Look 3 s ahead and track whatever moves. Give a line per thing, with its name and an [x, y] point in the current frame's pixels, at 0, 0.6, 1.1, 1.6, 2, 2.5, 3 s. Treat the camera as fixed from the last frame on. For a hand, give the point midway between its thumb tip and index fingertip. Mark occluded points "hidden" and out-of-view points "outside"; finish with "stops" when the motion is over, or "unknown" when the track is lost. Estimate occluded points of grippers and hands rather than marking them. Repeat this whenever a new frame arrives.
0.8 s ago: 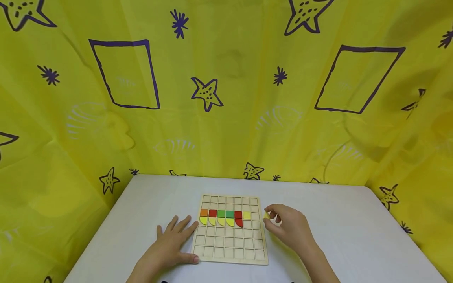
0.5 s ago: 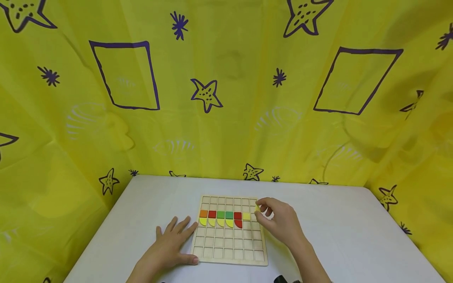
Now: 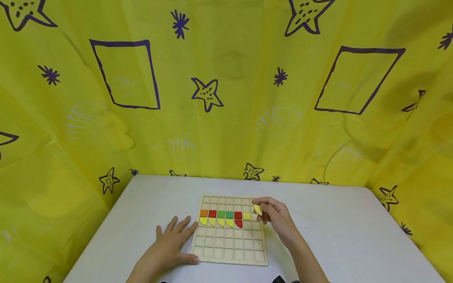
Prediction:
yellow quarter-circle tile: [258, 209] [256, 214] [255, 217] [251, 221] [248, 227] stops
right hand: [260, 205] [256, 216] [254, 218] [250, 224] [249, 230] stops

